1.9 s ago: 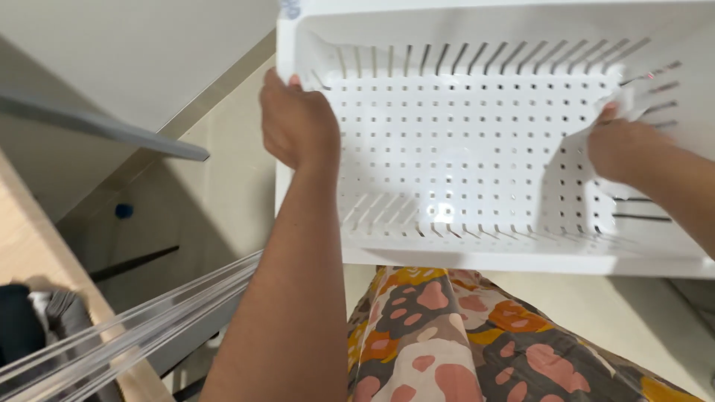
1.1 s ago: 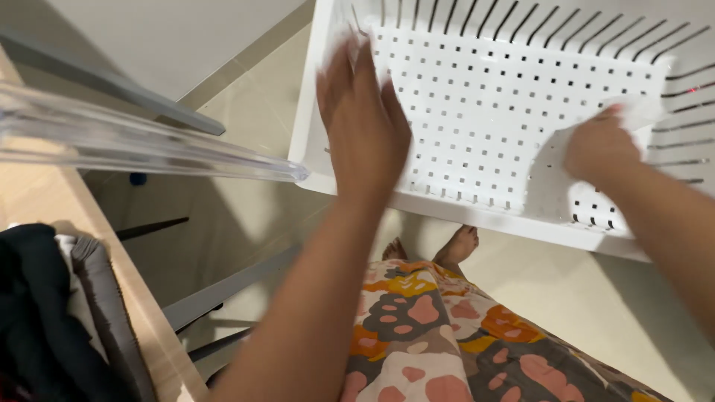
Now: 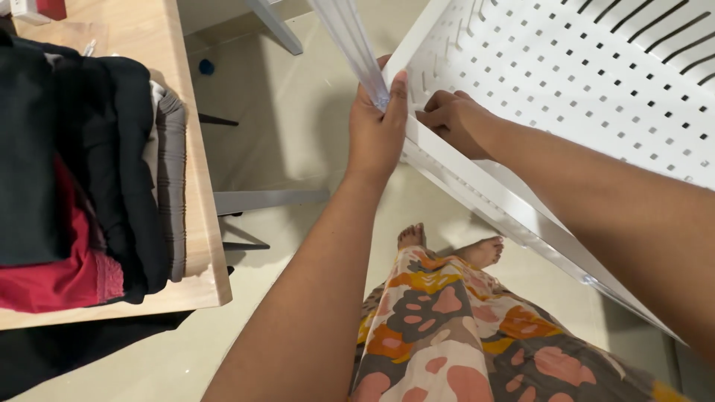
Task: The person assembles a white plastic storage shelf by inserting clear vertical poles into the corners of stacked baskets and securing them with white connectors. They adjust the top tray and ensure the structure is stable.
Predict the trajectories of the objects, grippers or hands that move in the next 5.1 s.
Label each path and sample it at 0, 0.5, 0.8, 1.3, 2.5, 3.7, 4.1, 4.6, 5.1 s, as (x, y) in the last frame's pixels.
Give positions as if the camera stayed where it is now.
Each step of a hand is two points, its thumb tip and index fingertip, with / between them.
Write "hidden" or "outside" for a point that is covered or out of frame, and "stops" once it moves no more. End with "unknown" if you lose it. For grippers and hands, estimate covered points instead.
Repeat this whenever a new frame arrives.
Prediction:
white tiered basket cart: (581, 100) (616, 127) (650, 116) (674, 129) (646, 120) (674, 121) (664, 138) (661, 123) (687, 117)
white cleaning wipe: (541, 116) (492, 158) (511, 147) hidden outside outside outside outside outside
left hand: (400, 79)/(395, 63) (408, 72)/(405, 60) (424, 66)/(421, 54) (436, 66)/(431, 55) (599, 190)/(504, 190) (642, 280)/(661, 274) (641, 281)/(662, 276) (639, 268)/(661, 263) (425, 57)/(356, 46)
right hand: (430, 129)/(408, 119) (502, 180)/(492, 175) (505, 163)/(518, 170) (691, 268)/(681, 267) outside outside outside outside outside

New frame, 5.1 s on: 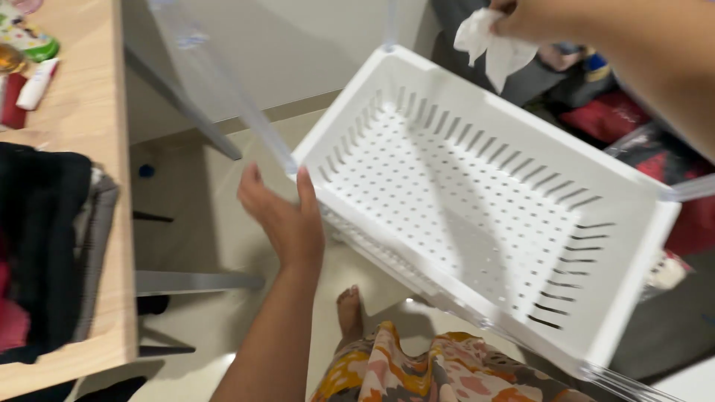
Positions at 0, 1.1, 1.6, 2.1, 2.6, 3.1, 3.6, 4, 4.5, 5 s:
white tiered basket cart: (469, 212) (447, 164) (471, 190) (492, 200) (469, 221) stops
white cleaning wipe: (494, 47) (328, 168) (367, 210) (606, 340) (570, 389) (446, 296) (453, 252) (493, 319) (534, 251) (482, 241)
left hand: (307, 174)/(259, 166) (316, 145)/(298, 149) (314, 142)/(302, 136) (326, 153)/(313, 134) (317, 185)/(263, 177) (406, 290)/(407, 267) (322, 161)/(344, 186) (454, 280)/(462, 265) (498, 210)/(489, 178) (506, 266)/(513, 236)
right hand: (497, 39)/(499, 29) (332, 157)/(321, 149) (379, 235)/(374, 222) (586, 367)/(599, 358) (602, 374)/(592, 360) (524, 269)/(510, 262) (591, 208)/(538, 191) (575, 296)/(515, 264) (623, 248)/(598, 236) (574, 337)/(575, 307)

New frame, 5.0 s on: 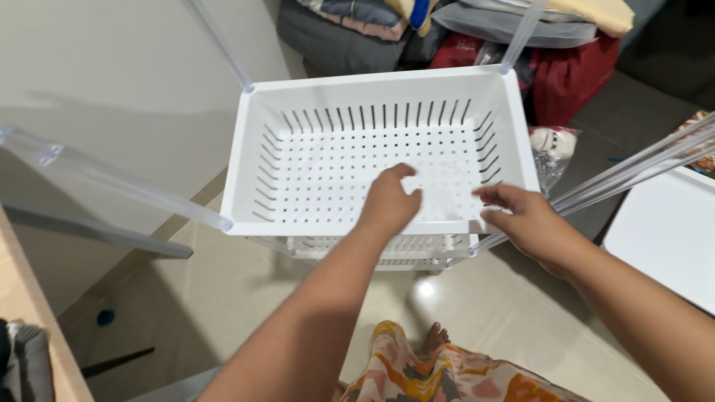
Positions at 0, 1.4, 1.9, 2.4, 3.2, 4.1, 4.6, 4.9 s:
white tiered basket cart: (378, 168) (365, 159) (355, 154) (350, 154) (350, 154) (346, 154) (349, 148) (347, 154)
clear plastic pole: (637, 168) (593, 185) outside (530, 81) (292, 186) (268, 185) stops
clear plastic pole: (524, 33) (524, 33) (524, 33) (524, 33) (524, 33) (550, 1) (553, 16) (560, 28)
left hand: (418, 195)/(413, 173) (506, 258)/(490, 247) (473, 258)/(456, 238) (464, 212)/(466, 212) (354, 183)/(343, 181) (486, 140)/(469, 97) (502, 157)/(490, 120) (491, 167)/(476, 120)
right hand: (482, 214)/(476, 195) (502, 218)/(498, 231) (532, 169)/(567, 200) (469, 177)/(463, 162) (509, 114)/(502, 109) (480, 86)/(491, 98) (483, 93)/(496, 106) (527, 134)/(546, 105)

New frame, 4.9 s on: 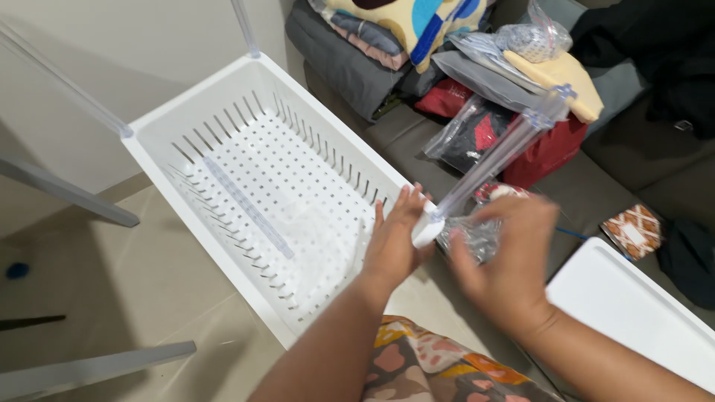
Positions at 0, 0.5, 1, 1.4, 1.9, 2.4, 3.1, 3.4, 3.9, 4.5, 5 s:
white tiered basket cart: (279, 203) (271, 212) (232, 205) (231, 245) (238, 238) (244, 236) (267, 261) (259, 266) (277, 292) (275, 275) (273, 253)
clear plastic pole: (500, 154) (483, 168) (422, 150) (390, 143) (389, 147) (393, 150) (361, 154) (335, 155) (334, 122) (344, 87) (349, 69)
left hand: (427, 246)/(425, 197) (404, 269)/(392, 225) (354, 265)/(353, 264) (375, 257)/(346, 269) (363, 266)/(346, 272) (353, 271)/(347, 273) (382, 226)/(385, 231) (373, 213)/(373, 229) (370, 125)/(361, 177) (388, 114)/(377, 133) (373, 110)/(381, 133)
right hand: (450, 241)/(471, 222) (421, 255)/(416, 243) (377, 250)/(372, 245) (368, 263)/(365, 257) (371, 265)/(363, 258) (377, 267)/(363, 259) (382, 272)/(368, 207) (376, 293)/(360, 220) (347, 245)/(337, 202) (357, 218)/(347, 172) (358, 202)/(349, 183)

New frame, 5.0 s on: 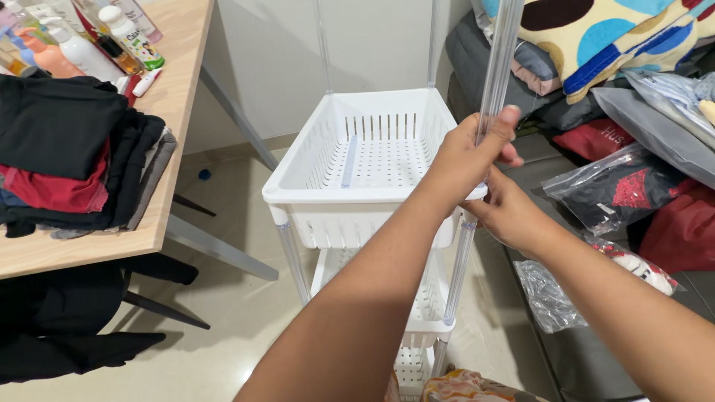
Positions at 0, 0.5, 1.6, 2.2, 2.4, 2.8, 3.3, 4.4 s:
white tiered basket cart: (374, 207) (361, 202) (325, 209) (302, 207) (302, 206) (304, 201) (306, 201) (310, 200)
clear plastic pole: (498, 73) (491, 67) (341, 74) (283, 66) (274, 58) (272, 59) (274, 63) (267, 61)
left hand: (507, 113)/(507, 140) (482, 110)/(492, 145) (314, 67)/(356, 108) (266, 48)/(303, 107) (272, 42)/(301, 107) (270, 44)/(292, 108) (270, 45)/(292, 109) (259, 72)/(302, 113)
right hand: (460, 200)/(458, 182) (471, 178)/(459, 160) (344, 152)/(361, 162) (319, 193)/(325, 153) (312, 191)/(326, 162) (308, 189)/(321, 167) (307, 193)/(315, 169) (309, 187)/(321, 169)

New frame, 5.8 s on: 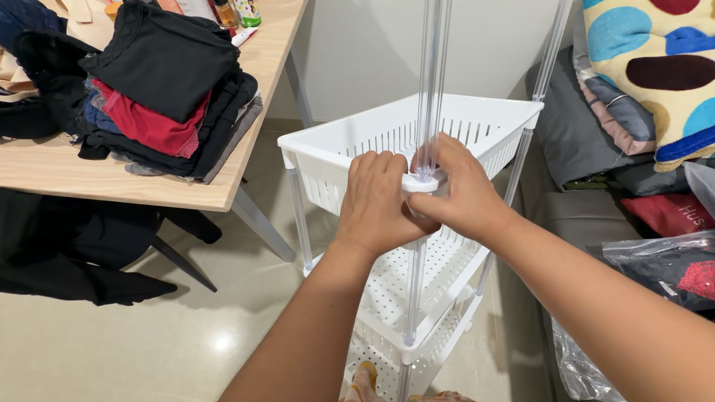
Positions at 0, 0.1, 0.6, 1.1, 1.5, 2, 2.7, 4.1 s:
white tiered basket cart: (408, 218) (403, 217) (398, 218) (393, 208) (393, 215) (398, 209) (393, 211) (388, 212)
clear plastic pole: (431, 84) (431, 77) (439, 75) (432, 66) (434, 67) (439, 62) (441, 69) (443, 69)
left hand: (428, 212)/(404, 182) (428, 211)/(407, 178) (437, 209)/(419, 179) (439, 209)/(417, 178) (444, 195)/(421, 188) (451, 192)/(424, 190) stops
right hand: (412, 193)/(419, 169) (411, 157)/(417, 155) (415, 72)/(427, 127) (411, 69)/(428, 127) (396, 86)/(430, 125) (404, 102)/(423, 124) (402, 115)/(425, 127) (407, 122)/(422, 135)

